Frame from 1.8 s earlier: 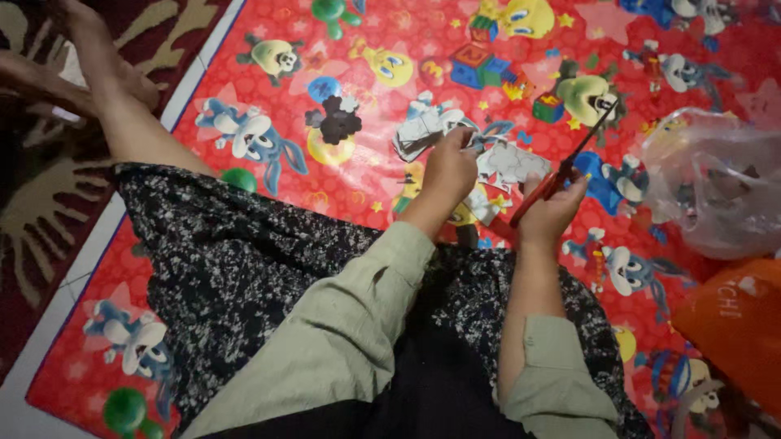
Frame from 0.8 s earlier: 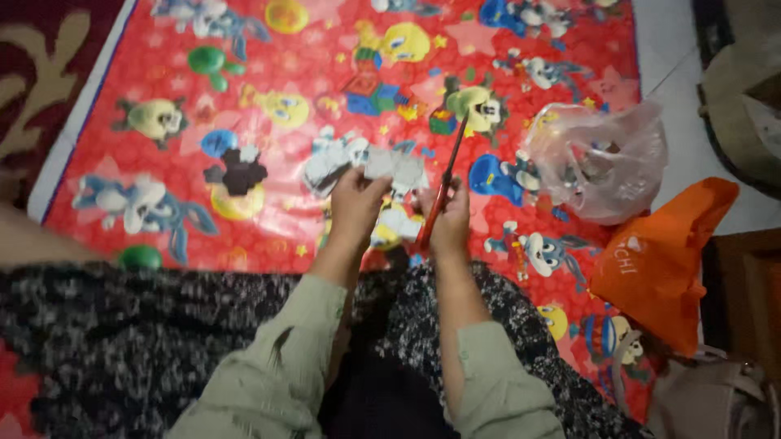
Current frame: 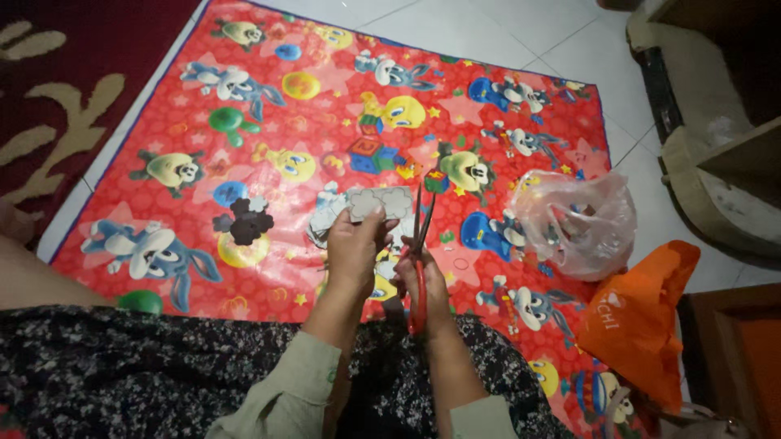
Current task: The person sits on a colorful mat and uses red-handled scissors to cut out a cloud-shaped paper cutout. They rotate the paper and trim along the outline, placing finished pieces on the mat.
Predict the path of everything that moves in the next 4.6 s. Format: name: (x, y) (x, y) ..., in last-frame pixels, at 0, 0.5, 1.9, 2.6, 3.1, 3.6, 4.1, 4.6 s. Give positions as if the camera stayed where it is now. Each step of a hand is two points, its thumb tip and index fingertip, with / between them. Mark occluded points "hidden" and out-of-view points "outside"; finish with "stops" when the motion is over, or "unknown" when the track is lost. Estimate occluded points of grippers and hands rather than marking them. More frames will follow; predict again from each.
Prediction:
red-handled scissors: (416, 252) (412, 264) (426, 258) (424, 260) (432, 257) (428, 256) stops
grey card with flower outlines: (379, 204) (385, 212) (402, 220) (401, 222) (405, 228) (400, 229) stops
left hand: (378, 206)/(376, 203) (393, 217)/(383, 209) (410, 228)/(401, 220) (410, 230)/(403, 222) (415, 232)/(408, 231) (410, 232)/(402, 230) (410, 238)/(401, 244) (411, 238)/(400, 244)
right hand: (401, 261)/(403, 241) (395, 266)/(395, 246) (415, 270)/(404, 242) (411, 273)/(406, 241) (418, 267)/(412, 243) (413, 268)/(407, 251) stops

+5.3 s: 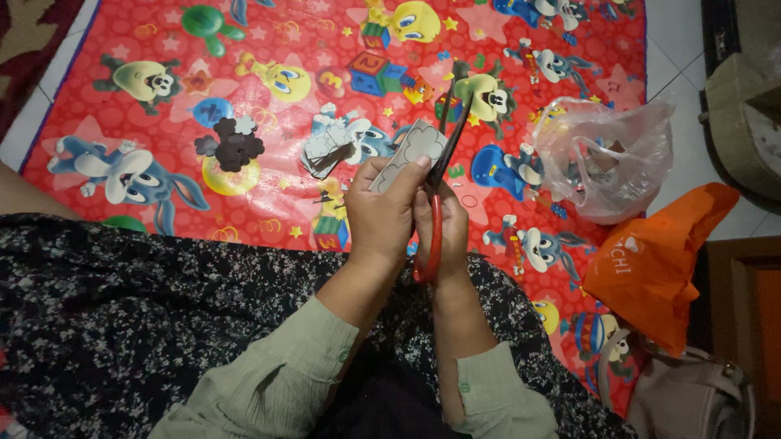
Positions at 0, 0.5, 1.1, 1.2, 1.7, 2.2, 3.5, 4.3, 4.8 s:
red-handled scissors: (433, 183) (435, 180) (437, 183) (437, 185) (435, 178) (434, 181) (429, 157) (426, 144) (432, 155)
grey card with flower outlines: (409, 157) (410, 156) (402, 152) (399, 152) (404, 132) (402, 133) (390, 117) (383, 101) (387, 107)
left hand: (420, 161)/(410, 168) (420, 159)/(411, 168) (413, 156)/(402, 161) (411, 156)/(399, 159) (394, 138)/(411, 138) (419, 145)/(421, 136) (406, 129)/(410, 125) (399, 113)/(405, 106) (404, 120)/(410, 111)
right hand: (419, 194)/(415, 169) (419, 191)/(412, 177) (422, 196)/(413, 176) (422, 197)/(413, 179) (419, 190)/(413, 183) (417, 192)/(410, 182) (420, 173)/(408, 163) (417, 158)/(400, 146) (426, 174)/(407, 156)

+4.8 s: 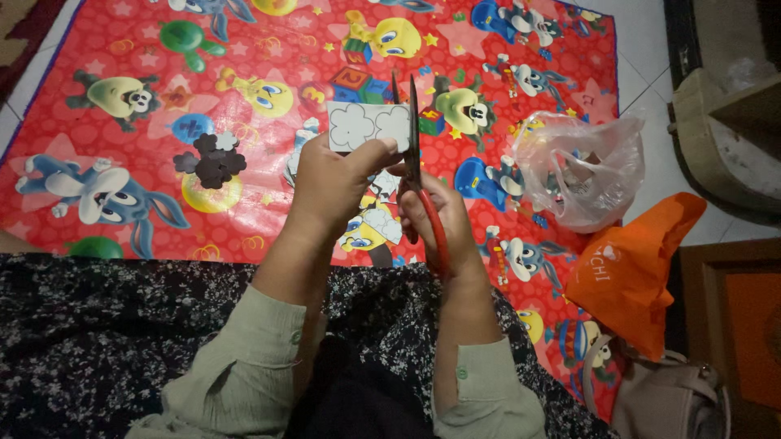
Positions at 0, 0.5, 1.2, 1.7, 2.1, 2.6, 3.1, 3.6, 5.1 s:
red-handled scissors: (414, 173) (416, 182) (412, 183) (413, 187) (413, 186) (416, 189) (413, 193) (421, 195) (430, 184)
grey card with flower outlines: (369, 127) (372, 132) (372, 131) (372, 135) (372, 136) (376, 136) (370, 152) (392, 172) (404, 188)
left hand: (385, 140)/(391, 130) (386, 148)/(393, 140) (385, 145)/(393, 144) (388, 155)/(396, 150) (387, 155)/(395, 155) (392, 148)/(380, 127) (381, 152)/(373, 130) (397, 158)/(392, 149) (407, 160)/(391, 161)
right hand: (409, 192)/(390, 173) (411, 203)/(392, 181) (411, 207)/(389, 185) (409, 210)/(390, 184) (411, 209)/(388, 186) (414, 212)/(390, 180) (409, 215)/(393, 204) (419, 220)/(400, 208) (418, 202)/(401, 185)

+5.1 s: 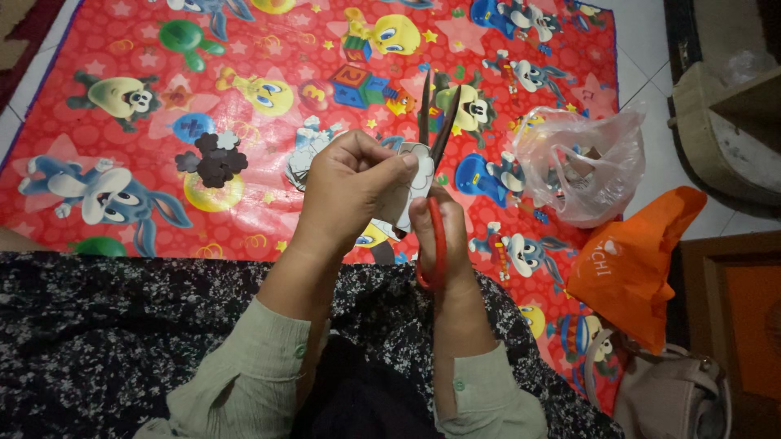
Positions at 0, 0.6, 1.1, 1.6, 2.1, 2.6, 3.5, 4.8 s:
red-handled scissors: (430, 180) (424, 190) (417, 193) (441, 177) (465, 155) (403, 199) (418, 190) (422, 206)
grey card with flower outlines: (404, 185) (396, 190) (384, 190) (386, 184) (383, 147) (352, 122) (372, 128) (370, 140)
left hand: (406, 158)/(390, 159) (396, 161)/(381, 162) (389, 156)/(376, 157) (391, 188)/(397, 153) (398, 171)/(400, 157) (373, 147)/(372, 139) (401, 153)/(394, 143) (398, 170)/(395, 151)
right hand: (418, 199)/(401, 183) (421, 213)/(406, 216) (417, 217)/(408, 220) (418, 193)/(418, 169) (421, 163)/(437, 141) (380, 216)/(387, 177) (405, 209)/(390, 194) (417, 235)/(391, 209)

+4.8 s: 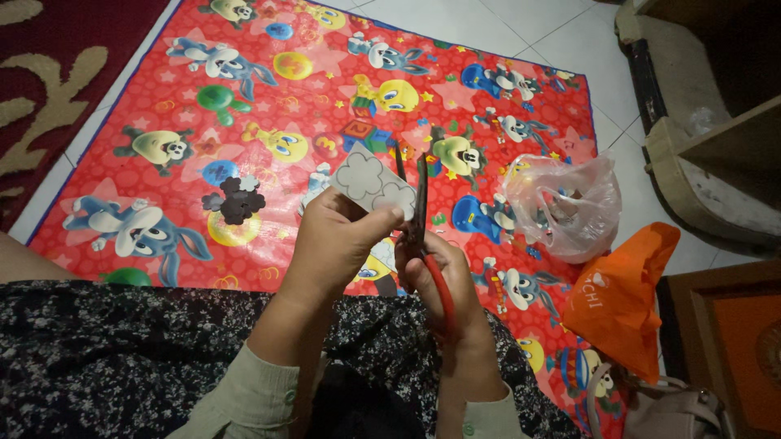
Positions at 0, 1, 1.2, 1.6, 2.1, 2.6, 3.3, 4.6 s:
red-handled scissors: (417, 239) (416, 241) (415, 241) (418, 242) (419, 243) (418, 242) (424, 238) (422, 203)
left hand: (397, 208)/(394, 193) (386, 213)/(390, 198) (386, 211)/(388, 198) (395, 213)/(396, 200) (396, 215)/(395, 206) (398, 214)/(399, 204) (403, 211)/(406, 206) (400, 181)/(403, 179)
right hand: (412, 262)/(391, 243) (413, 269)/(393, 239) (413, 270)/(393, 239) (417, 273)/(390, 243) (418, 270)/(390, 239) (416, 268)/(391, 238) (423, 263)/(402, 253) (410, 218)/(400, 206)

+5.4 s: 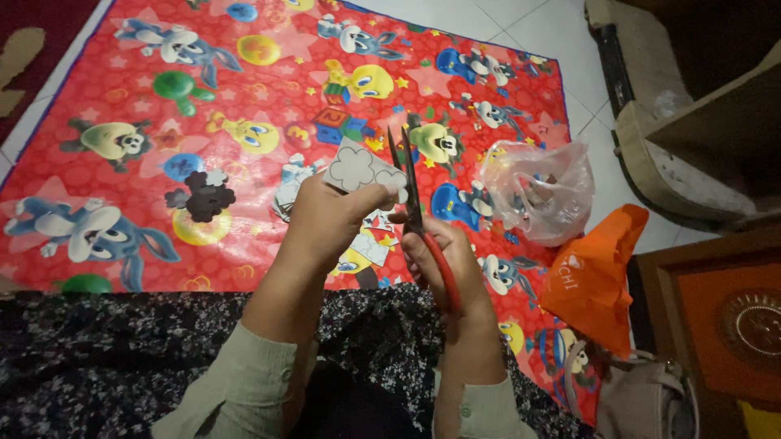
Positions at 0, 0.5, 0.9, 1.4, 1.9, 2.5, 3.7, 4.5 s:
red-handled scissors: (415, 217) (417, 221) (419, 222) (420, 224) (419, 229) (417, 234) (413, 228) (413, 224)
grey card with flower outlines: (365, 172) (378, 178) (378, 180) (376, 175) (376, 175) (374, 176) (396, 163) (397, 163)
left hand: (383, 192)/(387, 186) (398, 191)/(403, 193) (402, 194)/(407, 194) (401, 194)/(404, 197) (396, 202)/(401, 202) (392, 205)/(399, 202) (391, 190)/(392, 195) (394, 191)/(395, 194)
right hand: (405, 236)/(393, 220) (412, 240)/(393, 224) (416, 242)/(395, 228) (416, 245)/(395, 226) (417, 254)/(394, 229) (412, 261)/(394, 238) (409, 251)/(387, 226) (402, 243)/(389, 223)

